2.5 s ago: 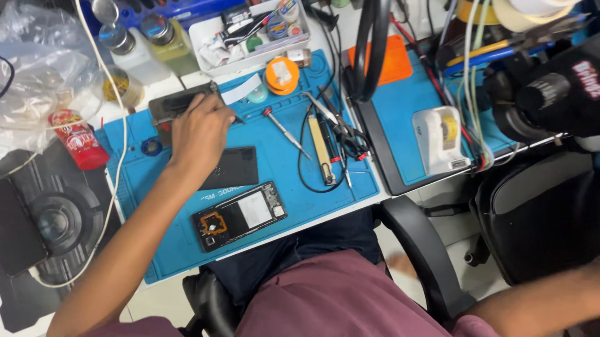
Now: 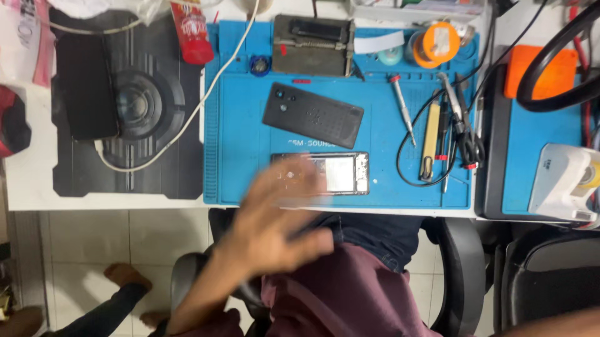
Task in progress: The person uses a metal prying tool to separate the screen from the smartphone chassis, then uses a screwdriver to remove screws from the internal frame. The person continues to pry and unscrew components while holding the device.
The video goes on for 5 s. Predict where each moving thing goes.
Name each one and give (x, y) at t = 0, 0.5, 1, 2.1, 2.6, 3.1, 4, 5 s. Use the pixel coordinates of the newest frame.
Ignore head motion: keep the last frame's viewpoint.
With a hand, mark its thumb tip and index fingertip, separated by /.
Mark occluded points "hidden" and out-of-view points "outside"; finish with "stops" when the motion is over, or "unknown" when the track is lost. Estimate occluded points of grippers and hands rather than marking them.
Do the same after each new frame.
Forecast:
opened smartphone with exposed battery: (322, 174) (317, 175) (339, 155) (371, 177) (374, 178) (377, 174) (368, 171) (375, 182)
left hand: (326, 271)/(330, 185) (287, 203)/(281, 141) (302, 189)/(321, 105) (331, 163)/(386, 148) (356, 194)/(381, 145) (361, 184)/(384, 131) (350, 181)/(363, 136) (353, 197)/(383, 160)

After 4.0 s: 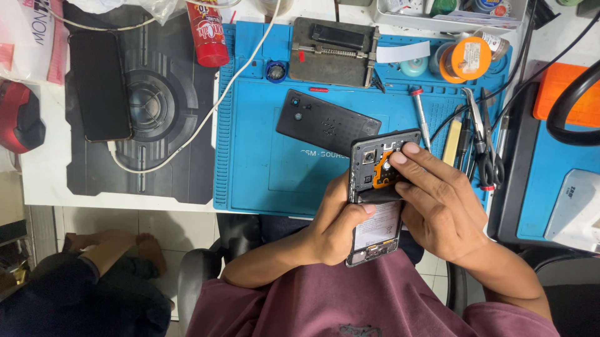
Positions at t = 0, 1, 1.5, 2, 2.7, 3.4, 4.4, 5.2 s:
opened smartphone with exposed battery: (380, 198) (388, 210) (392, 209) (392, 213) (385, 210) (383, 210) (387, 212) (396, 212)
left hand: (361, 208)/(377, 164) (363, 230)/(397, 193) (387, 211)/(402, 199) (389, 211)/(403, 197) (394, 203)/(411, 183) (396, 203)/(410, 184) (373, 214)/(375, 195) (376, 191)/(396, 150)
right hand: (407, 175)/(407, 182) (396, 247)/(404, 212) (407, 258)/(410, 210) (424, 205)/(445, 165) (409, 210)/(423, 167) (410, 209)/(422, 165) (426, 200)/(430, 169) (398, 199)/(415, 186)

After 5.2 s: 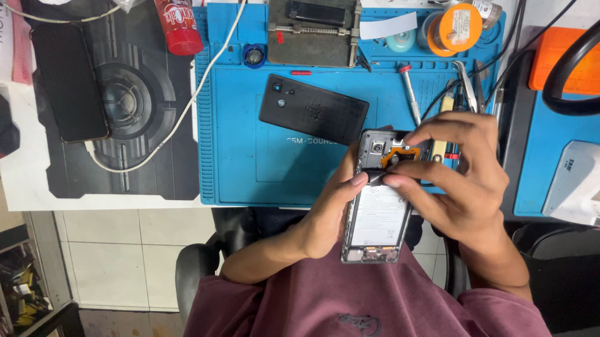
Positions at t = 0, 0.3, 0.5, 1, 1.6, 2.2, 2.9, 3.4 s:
opened smartphone with exposed battery: (382, 197) (385, 202) (387, 205) (390, 205) (396, 207) (396, 208) (394, 200) (358, 179)
left hand: (361, 176)/(383, 132) (361, 179)/(384, 137) (364, 181)/(386, 139) (364, 181)/(384, 140) (366, 182)/(378, 131) (364, 177)/(376, 125) (390, 191)/(403, 157) (359, 164)/(368, 131)
right hand: (385, 183)/(401, 168) (388, 162)/(401, 152) (390, 159)/(401, 150) (394, 156)/(401, 151) (397, 150)/(407, 152) (399, 153)/(407, 156) (479, 235)/(462, 190) (504, 147)/(540, 138)

